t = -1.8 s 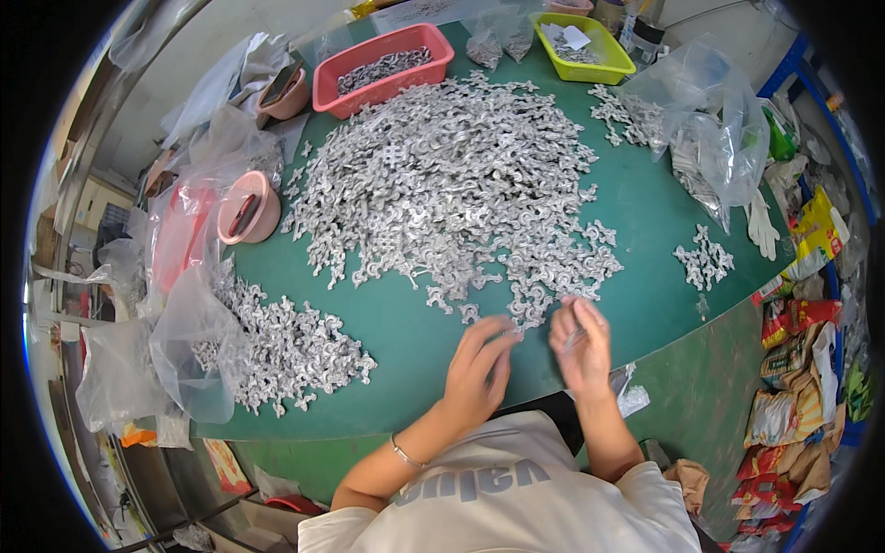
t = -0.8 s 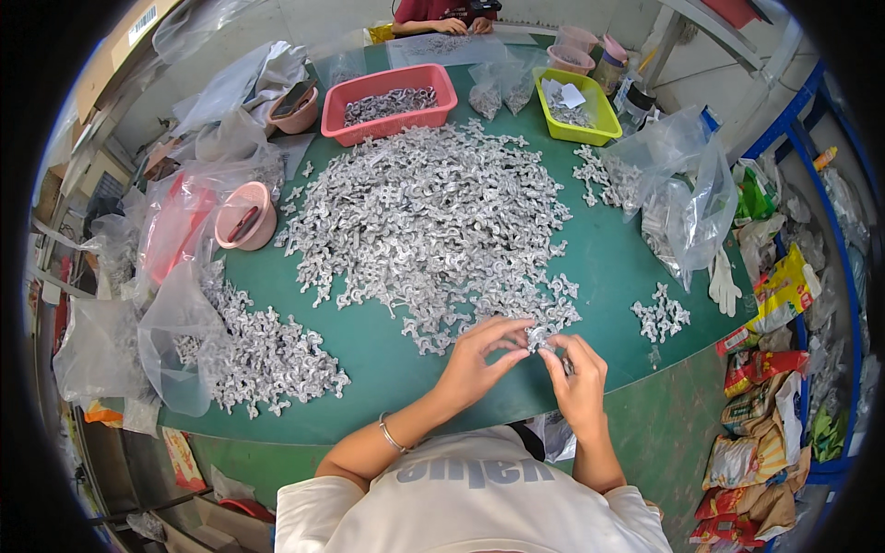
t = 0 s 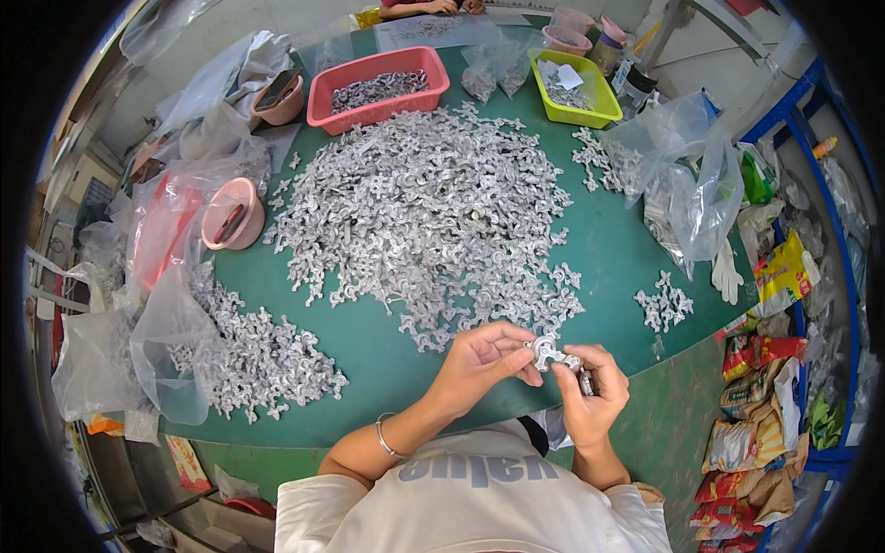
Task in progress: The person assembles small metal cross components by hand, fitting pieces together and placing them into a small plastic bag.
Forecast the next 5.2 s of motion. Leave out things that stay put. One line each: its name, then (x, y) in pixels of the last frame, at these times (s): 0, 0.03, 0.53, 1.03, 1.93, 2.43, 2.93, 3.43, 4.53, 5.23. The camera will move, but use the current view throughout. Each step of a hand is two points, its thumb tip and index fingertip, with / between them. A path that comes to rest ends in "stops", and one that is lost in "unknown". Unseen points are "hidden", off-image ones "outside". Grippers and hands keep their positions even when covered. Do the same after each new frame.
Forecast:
small silver metal cross piece: (550, 353) (550, 353) (548, 365) (542, 369) (532, 380) (537, 387) (535, 385) (537, 379) (311, 340) hidden
small silver metal cross piece: hidden hidden hidden hidden hidden hidden hidden hidden (570, 313) (535, 361)
handful of silver metal pieces: (585, 382) (586, 382) (586, 394) (579, 396) (571, 410) (575, 418) (575, 418) (577, 411) hidden (578, 368)
left hand: (526, 355)/(535, 343) (526, 356)/(535, 344) (526, 366)/(538, 352) (519, 366)/(534, 355) (512, 363)/(531, 360) (520, 365)/(540, 368) (517, 362)/(535, 368) (516, 356)/(537, 361) (322, 350)/(321, 343) (521, 373)/(524, 353)
right hand: (555, 362)/(570, 347) (555, 364)/(570, 349) (553, 380)/(568, 367) (545, 383)/(562, 371) (535, 406)/(549, 389) (529, 421)/(552, 407) (531, 416)/(552, 404) (543, 402)/(555, 397) (579, 322)/(582, 313) (557, 352)/(549, 354)

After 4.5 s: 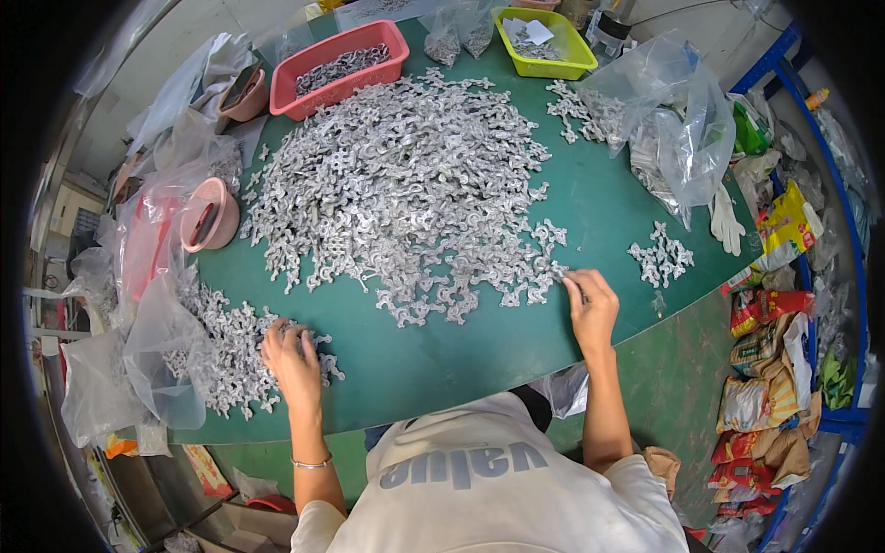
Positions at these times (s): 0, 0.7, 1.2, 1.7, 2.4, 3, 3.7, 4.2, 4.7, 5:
small silver metal cross piece: (557, 272) (516, 327) (415, 329) hidden hidden hidden hidden hidden hidden hidden
small silver metal cross piece: hidden (557, 283) (561, 281) (572, 278) (498, 339) (510, 343) (339, 356) hidden hidden hidden
small silver metal cross piece: hidden hidden hidden hidden (535, 296) (535, 296) (543, 294) (516, 332) (523, 350) (524, 353)
handful of silver metal pieces: hidden (566, 332) (601, 308) (595, 303) (551, 342) (556, 346) (558, 345) (559, 344) (565, 343) hidden
left hand: (303, 337)/(301, 331) (502, 341)/(500, 319) (401, 335)/(398, 329) (350, 358)/(347, 345) (482, 348)/(481, 332) (484, 353)/(488, 356) (343, 367)/(342, 353) (508, 367)/(504, 325) (489, 356)/(515, 363) (493, 359)/(519, 369)
right hand: (568, 282)/(571, 272) (540, 315)/(533, 318) (571, 295)/(573, 283) (572, 290)/(583, 277) (519, 336)/(512, 329) (528, 333)/(525, 340) (551, 303)/(558, 295) (536, 336)/(528, 333) (540, 331)/(537, 343) (542, 327)/(542, 347)

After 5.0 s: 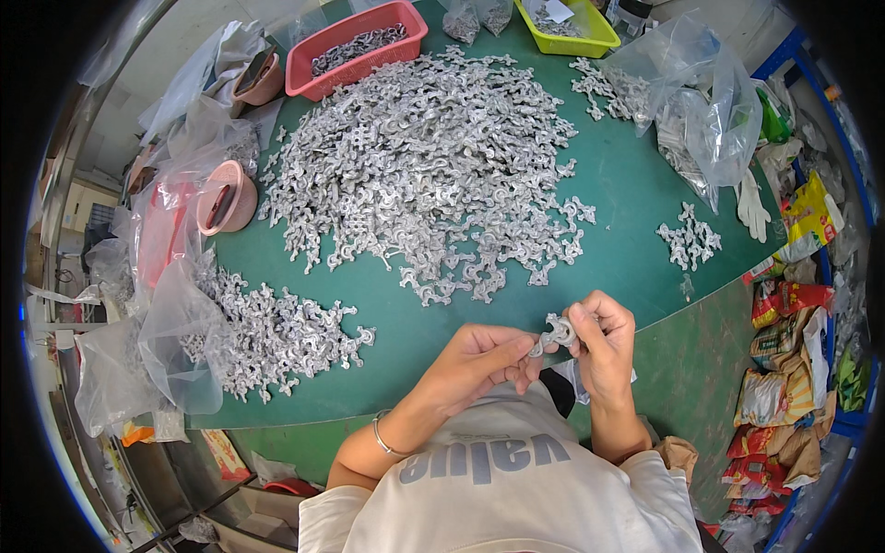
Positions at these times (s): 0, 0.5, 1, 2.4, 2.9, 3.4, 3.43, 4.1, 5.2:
small silver metal cross piece: hidden hidden hidden hidden hidden (533, 271) (527, 279) (481, 381) (515, 378)
handful of silver metal pieces: hidden hidden hidden hidden hidden (574, 272) (573, 280) (541, 385) (519, 375)
left hand: (523, 338)/(549, 350) (530, 345)/(553, 354) (540, 346)/(561, 353) (502, 287)/(510, 247) (458, 301)/(439, 268) (476, 314)/(462, 280) (479, 316)/(464, 281) (456, 383)/(460, 377) (474, 406)/(485, 399)
right hand: (574, 305)/(573, 327) (578, 303)/(579, 330) (592, 297)/(585, 321) (546, 252)/(556, 235) (549, 244)/(550, 229) (545, 265)/(548, 260) (540, 274)/(542, 270) (503, 380)/(498, 373) (518, 335)/(518, 362)

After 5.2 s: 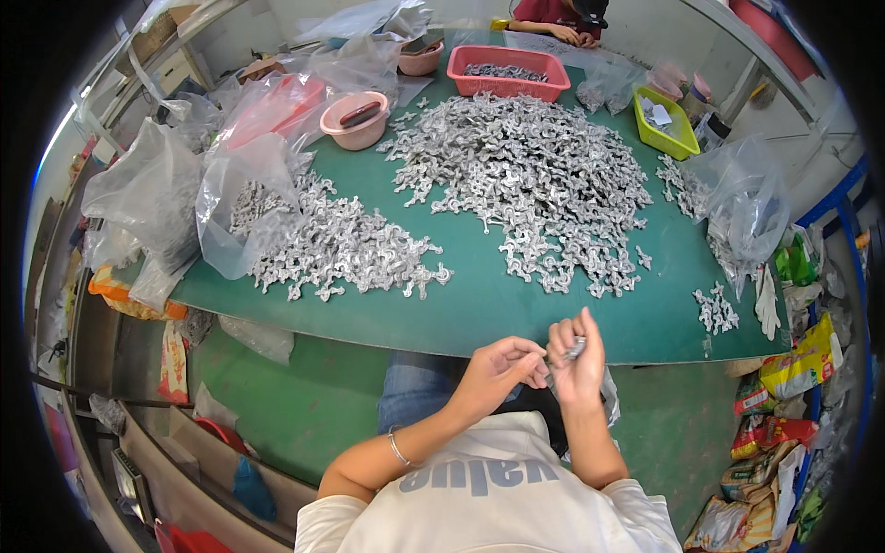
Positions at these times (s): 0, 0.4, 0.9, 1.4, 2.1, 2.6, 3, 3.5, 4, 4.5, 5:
small silver metal cross piece: hidden (552, 271) (530, 278) (524, 315) (528, 319) (577, 323) hidden hidden hidden hidden hidden
small silver metal cross piece: hidden hidden hidden hidden hidden hidden (543, 269) (548, 270) (507, 312) (510, 316) (382, 258)
handful of silver metal pieces: (575, 348) (566, 325) (555, 297) (573, 325) (575, 327) (576, 328) (570, 327) (563, 325) (555, 323) (554, 332) hidden
left hand: (534, 356)/(543, 357) (517, 350)/(525, 347) (500, 318)/(501, 296) (503, 328)/(507, 297) (506, 310)/(511, 330) (528, 354)/(538, 349) unknown
right hand: (587, 310)/(579, 335) (554, 267)/(557, 254) (537, 290)/(541, 281) (543, 317)/(546, 295) (553, 312)/(552, 327) (592, 287)/(578, 304) (542, 275)/(546, 262) (551, 265)/(547, 272) (525, 314)/(520, 320) (521, 332)/(528, 318) (530, 279)/(535, 272)

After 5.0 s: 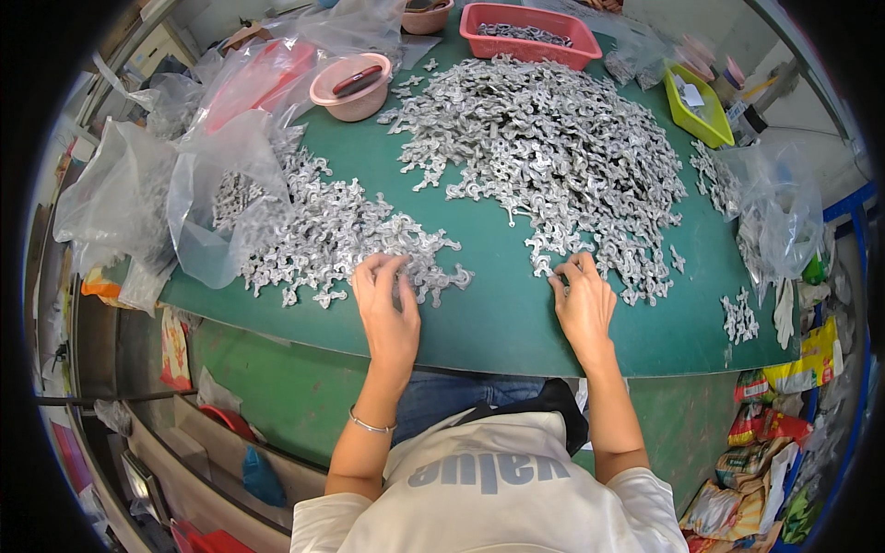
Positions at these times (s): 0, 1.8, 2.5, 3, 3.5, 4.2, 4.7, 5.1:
small silver metal cross piece: hidden (542, 253) (533, 272) (530, 390) (559, 401) (549, 351) (556, 336) (626, 305)
handful of silver metal pieces: hidden hidden hidden (581, 423) (611, 419) (580, 380) (581, 370) hidden
left hand: (401, 279)/(402, 261) (423, 272)/(421, 246) (437, 294)/(434, 264) (516, 391)/(529, 370) (537, 402)/(556, 379) (520, 341)/(531, 350) (528, 323)/(539, 344) (544, 324)/(555, 317)
right hand: (559, 282)/(566, 274) (539, 274)/(549, 268) (557, 276)/(559, 279) (568, 382)/(563, 376) (588, 402)/(582, 388) (578, 342)/(566, 351) (584, 335)/(574, 346) (651, 305)/(644, 311)

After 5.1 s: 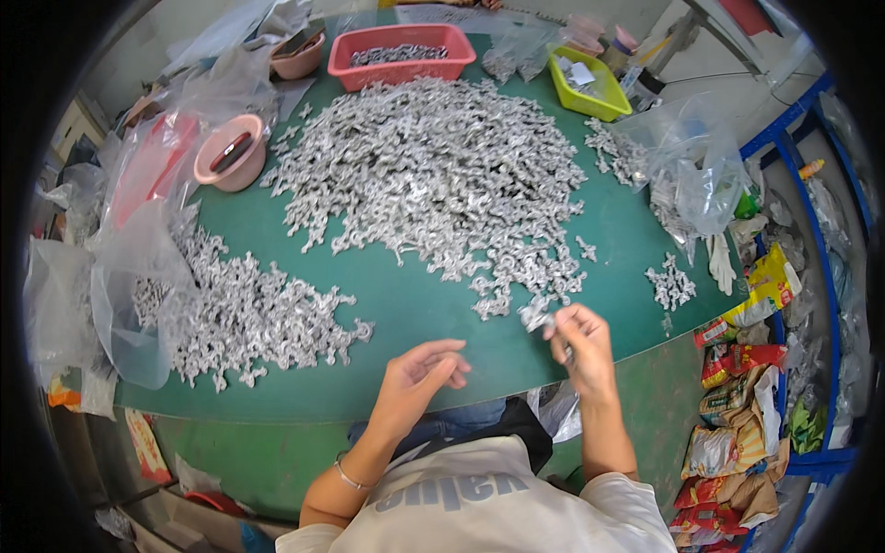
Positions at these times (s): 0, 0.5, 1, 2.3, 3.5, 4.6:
left hand: (451, 358)/(464, 347) (408, 400)/(416, 391) (351, 486)/(341, 486) (341, 496)/(337, 494) (381, 489)/(380, 485) (475, 446)/(472, 432)
right hand: (565, 308)/(559, 316) (600, 311)/(591, 310) (520, 460)/(524, 457) (562, 411)/(558, 411) (520, 418)/(519, 420) (569, 435)/(569, 434)

